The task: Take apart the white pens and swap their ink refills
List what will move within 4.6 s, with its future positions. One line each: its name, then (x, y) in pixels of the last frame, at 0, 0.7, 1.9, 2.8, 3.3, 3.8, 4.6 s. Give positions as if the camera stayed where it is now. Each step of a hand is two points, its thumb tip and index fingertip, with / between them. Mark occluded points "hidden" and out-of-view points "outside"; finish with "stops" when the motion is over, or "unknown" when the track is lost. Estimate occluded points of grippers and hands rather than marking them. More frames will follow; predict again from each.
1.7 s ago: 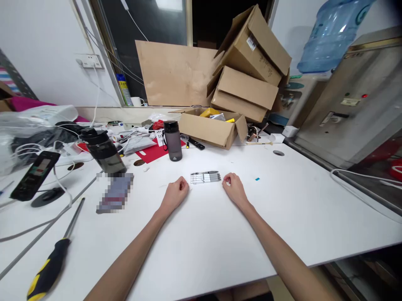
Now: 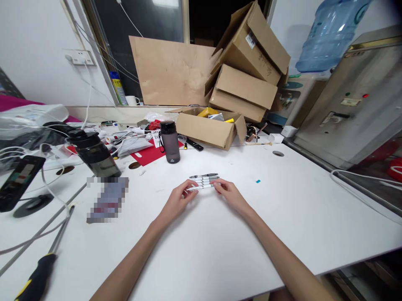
thin ink refill: hidden hidden hidden hidden hidden (215, 181) (221, 173)
left hand: (198, 190)/(198, 188) (197, 188)/(196, 201) (194, 188)/(198, 192) (196, 187)/(198, 196) (194, 186)/(194, 195) stops
right hand: (215, 183)/(210, 185) (215, 185)/(215, 195) (211, 186)/(209, 188) (216, 185)/(214, 181) (225, 176)/(224, 174) (225, 179)/(221, 184) (231, 171)/(229, 179)

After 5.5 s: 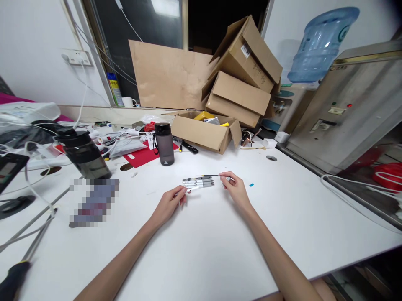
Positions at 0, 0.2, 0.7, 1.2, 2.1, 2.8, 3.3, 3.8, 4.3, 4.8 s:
thin ink refill: (212, 176) (212, 174) (215, 175) (215, 176) (212, 176) (215, 177) (214, 174) (212, 178) (209, 181) (207, 184)
left hand: (187, 188)/(187, 200) (187, 189)/(186, 201) (188, 189)/(186, 201) (187, 189)/(187, 201) (187, 190)/(186, 202) (188, 190)/(187, 202) (183, 186)/(185, 190) (181, 186)/(184, 186) (184, 188)/(187, 188) (189, 192)/(192, 189)
right hand: (221, 176)/(219, 177) (221, 175)/(220, 178) (224, 173)/(222, 184) (225, 172)/(223, 185) (219, 178)/(219, 178) (224, 173)/(222, 183) (224, 174)/(222, 180) (220, 179)/(219, 178) (217, 182)/(216, 182) (211, 185)/(210, 186)

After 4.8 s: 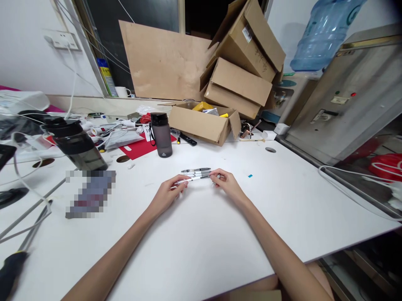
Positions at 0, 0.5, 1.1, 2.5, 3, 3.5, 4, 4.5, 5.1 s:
white pen with grey grip: (189, 180) (192, 179) (195, 178) (198, 179) (199, 182) stops
left hand: (188, 183)/(190, 180) (188, 182)/(191, 180) (186, 180)/(189, 179) (190, 183)/(193, 182) (190, 183)/(191, 192) (191, 183)/(193, 191) (191, 184)/(193, 192) (191, 183)/(192, 193) (193, 185)/(195, 191)
right hand: (210, 176)/(209, 177) (209, 175)/(209, 180) (218, 172)/(217, 168) (208, 178)/(207, 175) (206, 178)/(206, 177) (206, 178)/(205, 179) (211, 174)/(206, 178) (209, 180)/(205, 176) (210, 176)/(206, 181)

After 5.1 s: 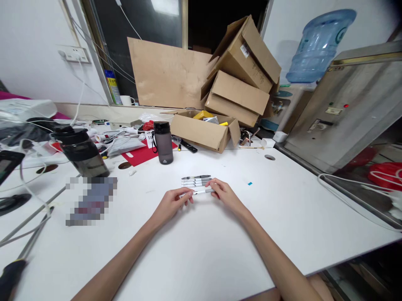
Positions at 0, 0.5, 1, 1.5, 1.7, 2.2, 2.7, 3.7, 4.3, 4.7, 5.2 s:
white pen with grey grip: (200, 191) (199, 188) (197, 185) (211, 184) (220, 188) (225, 186) (224, 186) (225, 184) (225, 183) (227, 182) (203, 186)
left hand: (193, 192)/(196, 198) (191, 188)/(194, 190) (194, 190)/(199, 193) (198, 197)/(202, 190) (189, 193)/(194, 194) (187, 198)/(193, 199) (186, 200)/(193, 200) (185, 200)/(193, 200) (185, 200)/(193, 200) (185, 200)/(193, 200) (192, 193)/(195, 188)
right hand: (210, 184)/(206, 188) (210, 182)/(204, 184) (203, 186)/(197, 187) (224, 171)/(220, 175) (231, 169)/(230, 173) (238, 168)/(239, 175) (237, 168)/(237, 172) (240, 168)/(240, 168) (240, 168)/(240, 167) (243, 167)/(241, 167) (205, 189)/(201, 182)

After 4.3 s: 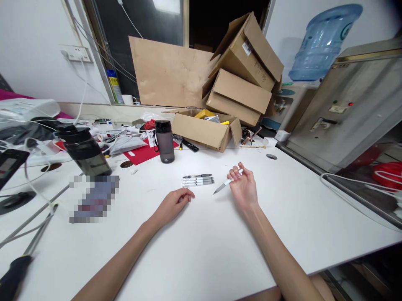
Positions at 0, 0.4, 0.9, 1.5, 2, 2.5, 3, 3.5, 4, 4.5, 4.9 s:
white pen with grey grip: (227, 182) (228, 181) (205, 185) (199, 183) (201, 183) (200, 183) (200, 183) (200, 183) (201, 201) (201, 209) (202, 209)
left hand: (186, 199)/(194, 199) (186, 199)/(194, 199) (194, 192)/(197, 187) (185, 182)/(185, 185) (187, 184)/(186, 187) (187, 184)/(187, 186) (187, 185)/(187, 186) (187, 185)/(186, 186) (191, 205)/(191, 203) (188, 216)/(189, 210) (187, 217)/(189, 210)
right hand: (242, 167)/(242, 166) (245, 166)/(243, 166) (206, 188)/(203, 181) (214, 178)/(213, 184) (215, 176)/(215, 181) (215, 176)/(215, 182) (215, 177)/(215, 180) (215, 179)/(214, 181) (215, 199)/(214, 199) (217, 208)/(213, 206) (218, 209)/(214, 205)

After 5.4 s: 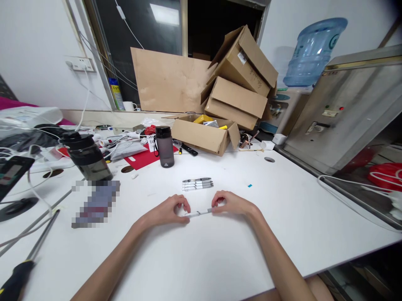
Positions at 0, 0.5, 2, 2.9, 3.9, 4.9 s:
left hand: (188, 221)/(189, 213) (183, 192)/(182, 188) (191, 194)/(189, 191) (191, 192)/(193, 194) (189, 190)/(189, 203) (190, 193)/(193, 202)
right hand: (214, 212)/(213, 209) (218, 190)/(215, 187) (214, 184)/(213, 186) (216, 193)/(215, 195) (209, 191)/(207, 193) (210, 190)/(206, 187)

